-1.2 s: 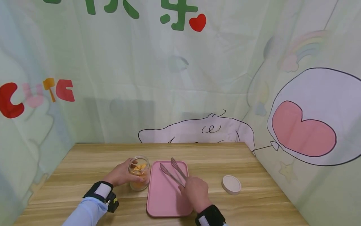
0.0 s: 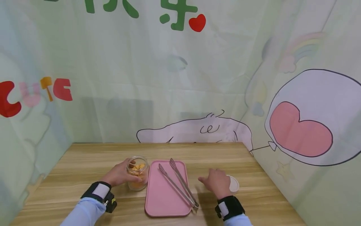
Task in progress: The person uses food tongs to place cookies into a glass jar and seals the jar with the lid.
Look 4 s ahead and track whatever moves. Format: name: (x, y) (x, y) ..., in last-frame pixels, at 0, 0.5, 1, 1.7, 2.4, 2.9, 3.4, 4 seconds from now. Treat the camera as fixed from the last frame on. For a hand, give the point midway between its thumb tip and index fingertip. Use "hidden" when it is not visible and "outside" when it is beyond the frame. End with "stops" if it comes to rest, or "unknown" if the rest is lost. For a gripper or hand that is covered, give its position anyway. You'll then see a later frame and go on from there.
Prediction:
glass jar of cookies: (138, 173) (137, 173) (137, 173) (137, 173) (137, 173) (139, 173) (147, 171) (147, 172)
white round jar lid: (232, 184) (227, 182) (223, 180) (207, 177) (187, 162) (171, 157) (162, 160) (152, 165)
left hand: (143, 170) (143, 170) (143, 170) (143, 170) (143, 170) (146, 171) (155, 171) (157, 171)
right hand: (208, 177) (223, 176) (226, 183) (210, 177) (190, 160) (172, 156) (162, 158) (154, 162)

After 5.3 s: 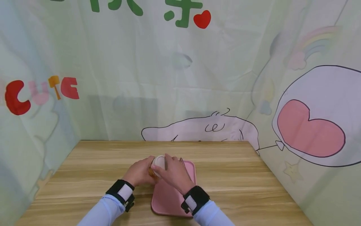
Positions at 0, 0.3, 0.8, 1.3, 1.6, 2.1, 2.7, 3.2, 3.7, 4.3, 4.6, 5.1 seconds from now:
right hand: (164, 159) (162, 161) (160, 162) (160, 160) (157, 161) (161, 161) (159, 163) (162, 164) (161, 165) (161, 166) (162, 165) (160, 162)

